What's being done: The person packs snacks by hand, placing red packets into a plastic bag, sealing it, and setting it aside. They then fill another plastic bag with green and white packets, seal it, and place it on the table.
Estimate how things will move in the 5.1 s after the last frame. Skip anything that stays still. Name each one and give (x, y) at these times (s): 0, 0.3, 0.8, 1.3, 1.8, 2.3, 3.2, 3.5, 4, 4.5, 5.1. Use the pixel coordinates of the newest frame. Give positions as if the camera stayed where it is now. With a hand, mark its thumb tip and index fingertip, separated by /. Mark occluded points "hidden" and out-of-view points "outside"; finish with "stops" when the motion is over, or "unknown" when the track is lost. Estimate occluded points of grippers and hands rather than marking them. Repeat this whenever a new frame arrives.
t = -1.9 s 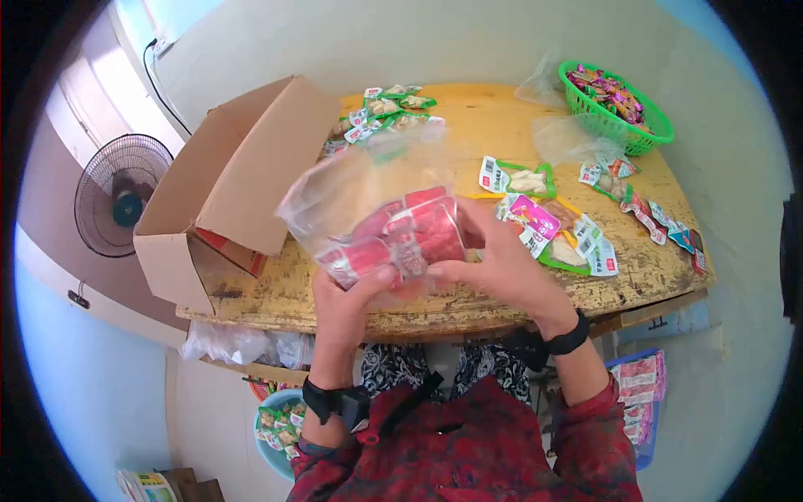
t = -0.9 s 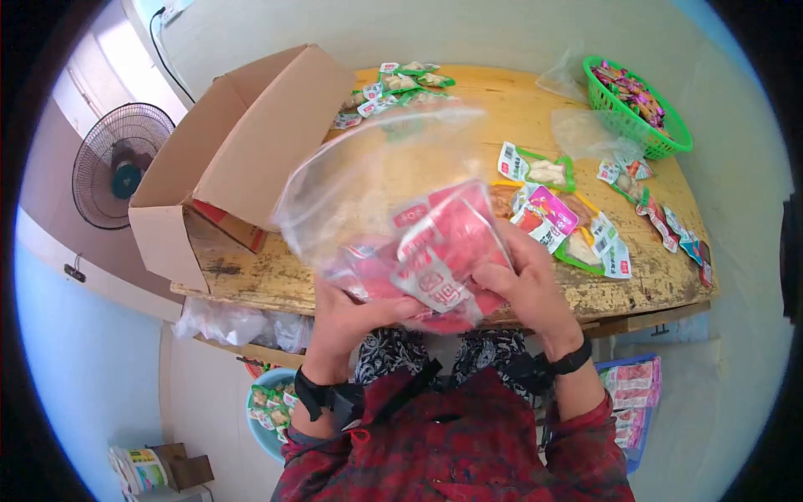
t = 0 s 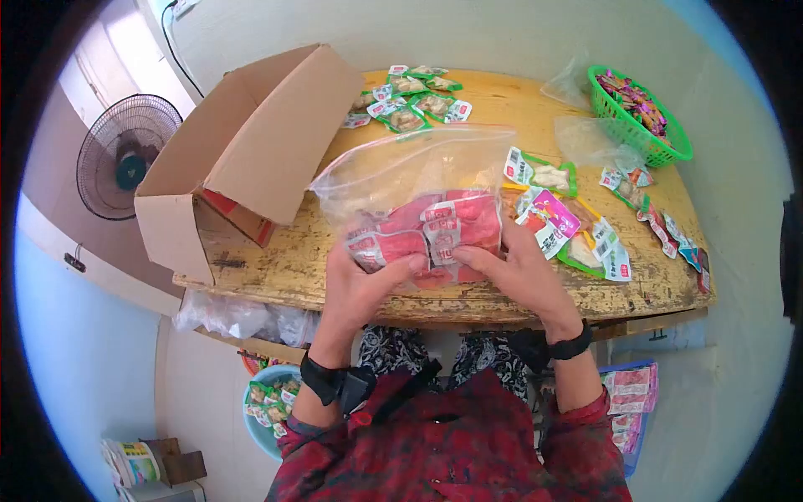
zip bag of red snack packets: (417, 207) (421, 218) (459, 208) (413, 212) (435, 196) (439, 216) (424, 218) (428, 215) (425, 202) (434, 151) (442, 116)
left hand: (418, 263)/(400, 220) (419, 256)/(411, 219) (421, 290)/(383, 221) (413, 265)/(370, 192) (437, 268)/(375, 183) (438, 282)/(407, 231) (432, 278)/(405, 228) (435, 279)/(405, 224) (396, 219)/(385, 180) (365, 80)/(383, 76) (397, 66)/(395, 67)
right hand: (457, 256)/(459, 220) (459, 263)/(464, 219) (477, 224)/(497, 186) (460, 231)/(467, 190) (467, 241)/(467, 202) (473, 263)/(480, 195) (494, 170)/(494, 154) (508, 162)/(506, 152) (508, 141)/(508, 128) (542, 74)/(535, 73) (518, 87)/(517, 84)

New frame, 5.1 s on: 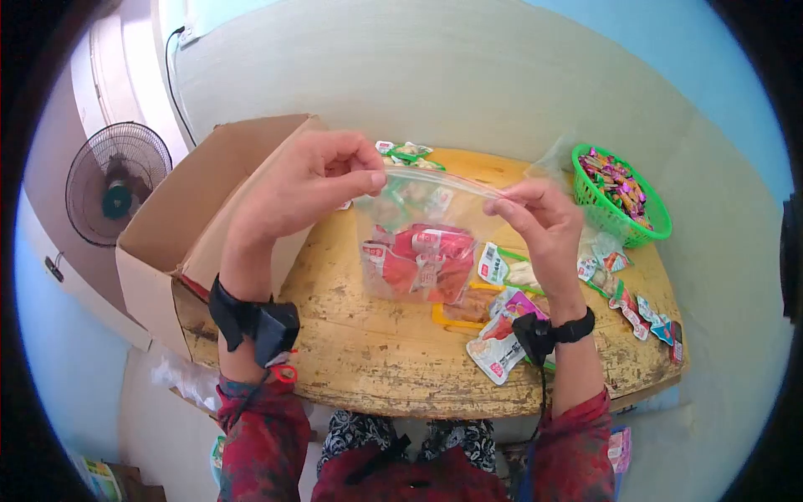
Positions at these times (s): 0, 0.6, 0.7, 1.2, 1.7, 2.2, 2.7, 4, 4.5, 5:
zip bag of red snack packets: (420, 238) (414, 246) (406, 248) (407, 246) (427, 248) (427, 240) (434, 244) (421, 244) (413, 244) (404, 250)
left hand: (379, 182)/(377, 180) (414, 198)/(405, 186) (410, 196)/(400, 185) (408, 191)/(399, 186) (422, 194)/(416, 187) (406, 186)/(398, 181) (431, 202)/(422, 188) (369, 223)/(370, 175) (361, 233)/(385, 229) (360, 240)/(380, 232)
right hand: (500, 206)/(500, 202) (474, 204)/(473, 186) (455, 201)/(452, 179) (446, 190)/(449, 185) (458, 192)/(460, 185) (500, 177)/(499, 181) (476, 181)/(478, 178) (489, 180)/(492, 180) (471, 188)/(472, 181) (452, 223)/(438, 230)

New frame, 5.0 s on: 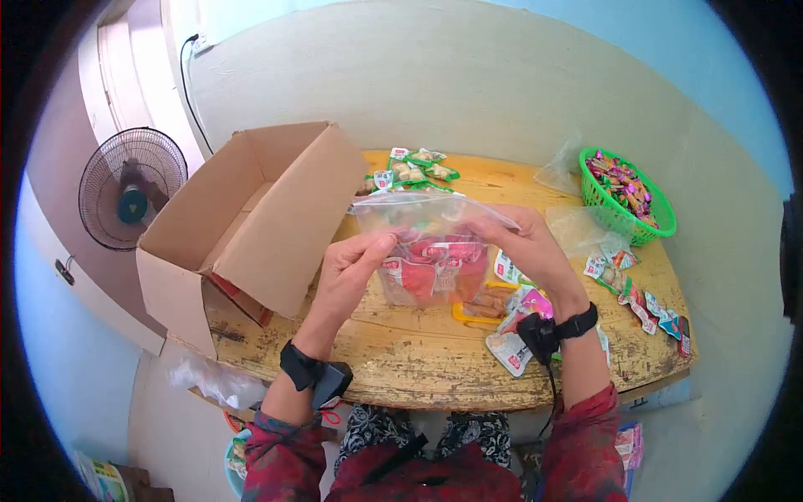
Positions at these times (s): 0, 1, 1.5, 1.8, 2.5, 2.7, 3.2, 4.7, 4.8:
zip bag of red snack packets: (429, 248) (432, 258) (433, 268) (435, 274) (432, 273) (423, 272) (419, 277) (626, 342) (669, 409)
left hand: (389, 239)/(406, 232) (386, 244)/(373, 201) (401, 257)/(391, 253) (412, 277)/(393, 249) (413, 302)/(401, 264) (414, 301)/(400, 263) (414, 308)/(412, 274) (415, 316)/(424, 273) (412, 313)/(422, 273)
right hand: (473, 223)/(460, 230) (472, 231)/(470, 225) (477, 239)/(465, 228) (476, 246)/(459, 245) (487, 224)/(486, 219) (444, 271)/(445, 232) (445, 293)/(440, 254) (630, 335)/(638, 302) (675, 368)/(681, 347)

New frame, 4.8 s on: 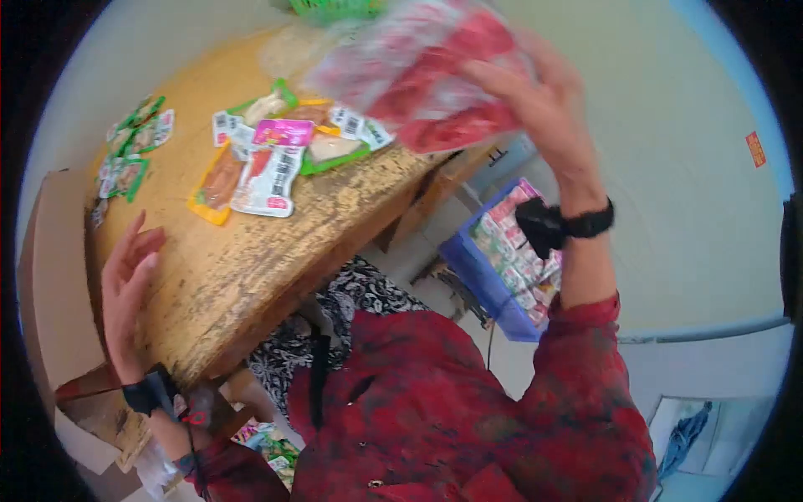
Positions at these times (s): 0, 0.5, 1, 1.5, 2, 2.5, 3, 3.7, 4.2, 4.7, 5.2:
zip bag of red snack packets: (424, 75) (560, 236) (550, 255) (544, 256) (520, 268) stops
bunch of green and white snack packets: (141, 129) (141, 129) (141, 129) (141, 129) (141, 129) (141, 129) (141, 129) (141, 129) (130, 134) (142, 137) (181, 137)
left hand: (153, 258)/(144, 215) (149, 246)/(144, 215) (142, 245)/(139, 218) (148, 247)/(145, 219) (165, 264)/(154, 227) (193, 350)/(174, 329) (197, 466)/(188, 470) (178, 368)/(150, 358) (184, 368)/(149, 346) (179, 365)/(147, 340) (194, 363)/(157, 339)
right hand: (467, 68)/(461, 43) (569, 234)/(572, 231) (561, 264)/(562, 257) (543, 259)/(551, 247) (545, 227)/(548, 215) (329, 276)/(314, 283) (309, 380)/(297, 385) (178, 220)/(156, 209) (104, 147)/(106, 121) (112, 171)/(118, 146) (149, 143)/(145, 121)

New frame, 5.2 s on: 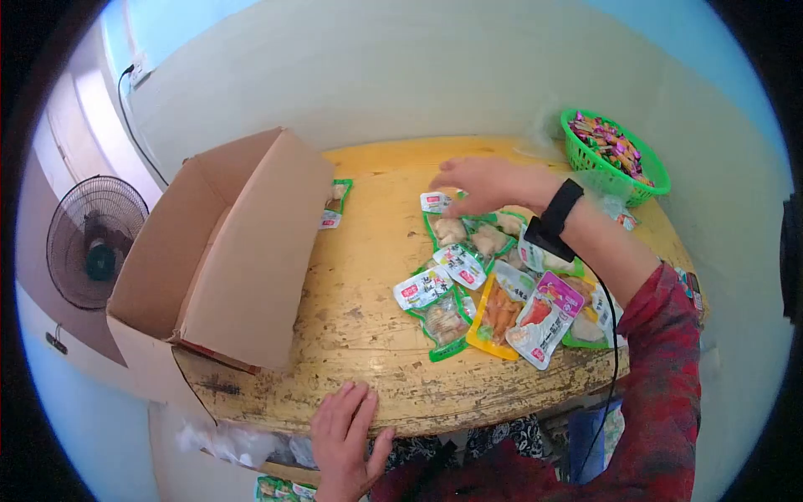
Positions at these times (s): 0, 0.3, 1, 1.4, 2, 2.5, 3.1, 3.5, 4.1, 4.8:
clear plastic bag: hidden hidden hidden (286, 467) (321, 464) (287, 473) (398, 459) (396, 435) (291, 491) (355, 390)
green and white snack packet: (335, 203) (334, 205) (417, 253) (419, 246) stops
left hand: (394, 433)/(374, 397) (389, 431)/(370, 398) (387, 435)/(368, 400) (380, 466)/(369, 455) (335, 464)/(308, 458) (264, 481)/(263, 479) (317, 463)/(319, 455) (305, 460)/(311, 457) outside (416, 390)/(409, 398)
right hand: (445, 218)/(438, 186) (339, 202)/(334, 179) (430, 261)/(421, 245) (430, 472)/(406, 478) (436, 485)/(419, 485) (398, 494)/(382, 485) (441, 451)/(447, 423) (577, 384)/(588, 361) (305, 492)/(293, 471) (546, 365)/(549, 346)

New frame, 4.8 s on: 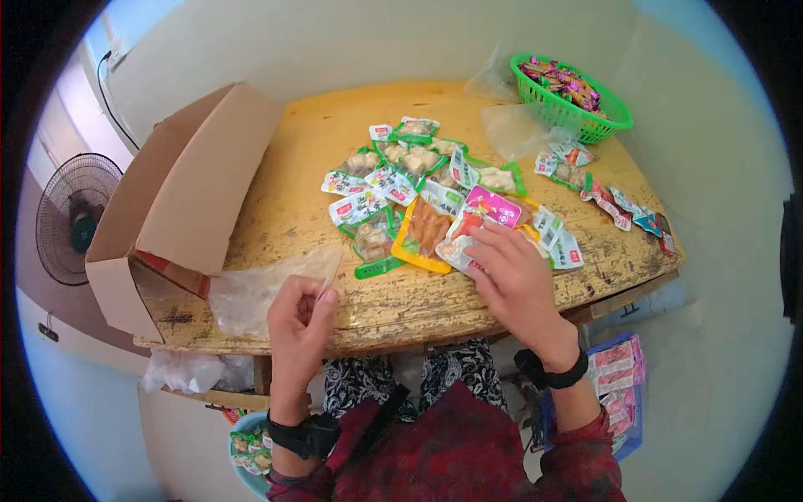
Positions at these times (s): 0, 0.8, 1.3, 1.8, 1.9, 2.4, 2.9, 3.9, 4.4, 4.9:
clear plastic bag: (270, 289) (264, 291) (256, 293) (250, 298) (249, 304) (253, 307) (269, 306) (298, 305) (300, 305) (281, 315)
green and white snack packet: (369, 232) (369, 232) (369, 236) (374, 272) (362, 278) (344, 316) (389, 299) (384, 292) (358, 292) (325, 308)
bunch of pink, white and green snack packets: (508, 230) (581, 212) stops
left hand: (332, 295)/(326, 304) (331, 295)/(325, 301) (325, 298)/(320, 305) (313, 298)/(316, 303) (302, 301)/(304, 300) (323, 343)/(300, 309) (315, 315)/(306, 306) (370, 334)/(363, 325) (370, 331)/(362, 320) (395, 359)/(397, 345)
right hand: (471, 274)/(471, 252) (492, 244)/(479, 212) (384, 256)/(381, 231) (381, 307)/(388, 298) (362, 322)/(367, 313) (386, 295)/(413, 252) (411, 292)/(414, 286) (393, 299)/(400, 289) (391, 305)/(389, 294) (370, 311)/(360, 296)

